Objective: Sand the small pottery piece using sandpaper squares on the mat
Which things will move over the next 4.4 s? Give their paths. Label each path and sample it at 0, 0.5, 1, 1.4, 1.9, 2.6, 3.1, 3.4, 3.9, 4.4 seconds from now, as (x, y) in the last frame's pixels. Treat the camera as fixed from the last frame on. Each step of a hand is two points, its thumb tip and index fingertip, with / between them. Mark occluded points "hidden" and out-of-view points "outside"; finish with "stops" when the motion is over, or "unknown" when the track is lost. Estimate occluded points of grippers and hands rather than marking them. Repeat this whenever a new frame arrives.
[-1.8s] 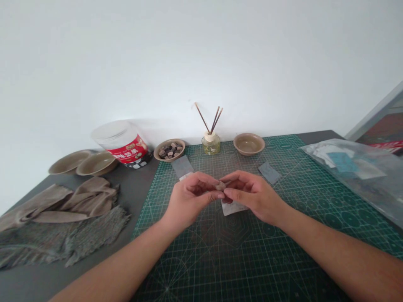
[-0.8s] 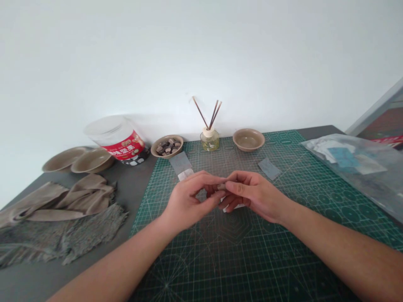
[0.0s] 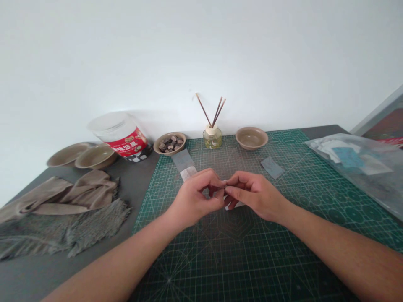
small pottery piece: (224, 190) (228, 189) (228, 190) (226, 190) (227, 184) (226, 184) (233, 192) (231, 196) (232, 189) (234, 198)
left hand: (222, 193)/(220, 194) (227, 194)/(229, 188) (224, 191)/(227, 189) (224, 192)/(227, 192) (226, 189)/(226, 182) (223, 188)/(224, 184) (228, 200)/(229, 187) (229, 202)/(227, 191) stops
right hand: (226, 191)/(225, 192) (229, 197)/(230, 188) (230, 201)/(231, 190) (228, 202)/(232, 195) (230, 191)/(229, 186) (232, 191)/(228, 186) (233, 195)/(236, 195) (234, 195)/(234, 196) (235, 194)/(236, 195) (236, 204)/(237, 207)

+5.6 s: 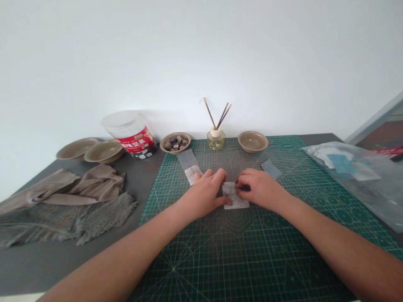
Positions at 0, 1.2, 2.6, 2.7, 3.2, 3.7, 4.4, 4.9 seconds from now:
small pottery piece: (237, 185) (234, 196) (227, 178) (217, 170) hidden hidden hidden hidden
worn sandpaper square with brown back: (236, 195) (236, 195) (236, 195) (235, 195) (240, 179) (246, 165) (242, 165) (242, 165)
dusty whitish sandpaper square: (193, 174) (193, 174) (193, 174) (193, 174) (193, 174) (193, 174) (183, 165) (179, 160)
grey sandpaper square: (187, 159) (187, 159) (187, 159) (187, 159) (187, 159) (187, 159) (178, 165) (159, 173)
left hand: (230, 202)/(225, 185) (229, 202)/(227, 187) (225, 184)/(226, 184) (219, 172)/(218, 170) (200, 164)/(205, 171) (201, 189)/(202, 172) (172, 167)/(169, 171) (162, 169)/(161, 173)
right hand: (235, 191)/(236, 193) (235, 198)/(236, 200) (228, 188)/(232, 174) (232, 198)/(231, 172) (239, 181)/(238, 178) (244, 170)/(236, 164) (190, 173)/(193, 157) (186, 165)/(195, 153)

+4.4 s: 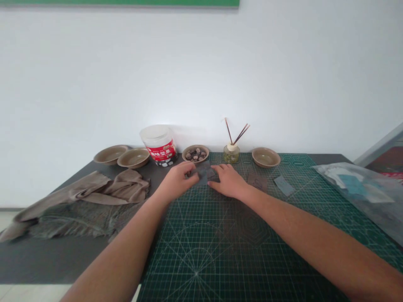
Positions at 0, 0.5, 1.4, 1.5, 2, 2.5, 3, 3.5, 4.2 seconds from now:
dusty whitish sandpaper square: (209, 174) (203, 170) (231, 179) (243, 182) (261, 189) (251, 187) (261, 180) (262, 183) (258, 184)
grey sandpaper square: (201, 174) (184, 181) (193, 182) stops
left hand: (197, 176)/(194, 179) (188, 177)/(187, 180) (195, 176)/(190, 178) (194, 174)/(192, 175) (250, 191)/(244, 190) (241, 195)/(240, 196) (240, 190)/(242, 178) (245, 194)/(239, 187) (245, 196)/(237, 190)
right hand: (209, 183)/(212, 168) (204, 175)/(212, 164) (232, 179)/(232, 172) (241, 180)/(242, 177) (262, 211)/(256, 203) (248, 199)/(250, 196) (254, 186)/(256, 185) (251, 188)/(243, 177) (248, 191)/(242, 177)

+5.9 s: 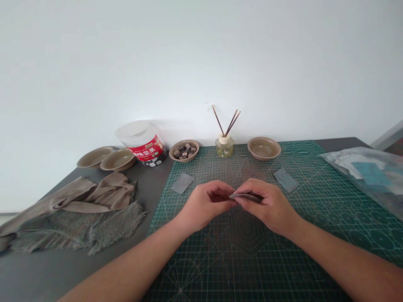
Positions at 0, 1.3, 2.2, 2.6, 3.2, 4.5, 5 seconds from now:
dusty whitish sandpaper square: (246, 196) (242, 192) (245, 191) (245, 193) (245, 195) (234, 191) (228, 191)
left hand: (237, 204)/(235, 198) (237, 205)/(235, 199) (236, 203)/(235, 197) (237, 205)/(235, 200) (236, 205)/(237, 199) (231, 194)/(226, 191) (229, 193)/(224, 197)
right hand: (238, 199)/(234, 198) (237, 197)/(238, 197) (238, 197)/(238, 196) (239, 198)/(238, 197) (238, 200)/(237, 200) (239, 195)/(228, 188) (238, 196)/(225, 186)

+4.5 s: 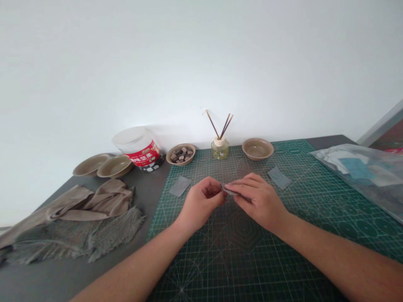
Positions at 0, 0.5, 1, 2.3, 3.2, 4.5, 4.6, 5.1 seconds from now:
small pottery piece: hidden hidden (222, 185) hidden hidden (218, 186) (223, 190) (227, 200)
dusty whitish sandpaper square: (230, 190) (225, 191) (230, 186) (223, 191) (223, 191) (227, 216) stops
left hand: (227, 194)/(223, 192) (225, 193)/(221, 197) (224, 189)/(221, 192) (221, 191)/(218, 193) (221, 189)/(216, 194) (218, 191)/(217, 182) (221, 197)/(219, 188) (224, 205)/(216, 198)
right hand: (235, 194)/(224, 188) (234, 195)/(221, 186) (234, 193)/(220, 183) (233, 199)/(218, 185) (234, 197)/(218, 183) (232, 198)/(227, 182) (234, 195)/(227, 182) (235, 209)/(229, 196)

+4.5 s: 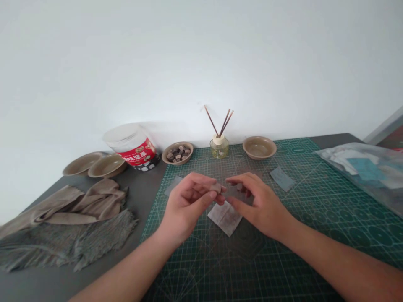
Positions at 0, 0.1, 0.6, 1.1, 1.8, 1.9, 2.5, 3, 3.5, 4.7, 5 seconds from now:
small pottery piece: (216, 189) (221, 194) (226, 206) (231, 202) (229, 219) (230, 217) (230, 213) (233, 213) (224, 215) (227, 212) (230, 211)
left hand: (216, 195)/(215, 184) (219, 202)/(218, 192) (223, 212)/(213, 202) (219, 211)/(225, 203) (219, 226)/(228, 207) (220, 228)/(227, 210) stops
right hand: (231, 202)/(227, 184) (234, 200)/(226, 185) (235, 217)/(228, 201) (234, 206)/(230, 200) (229, 227)/(229, 227) (231, 225)/(231, 226) (232, 222)/(233, 226) (234, 222)/(234, 226) (229, 225)/(229, 229) (231, 224)/(232, 228) (231, 223)/(234, 225)

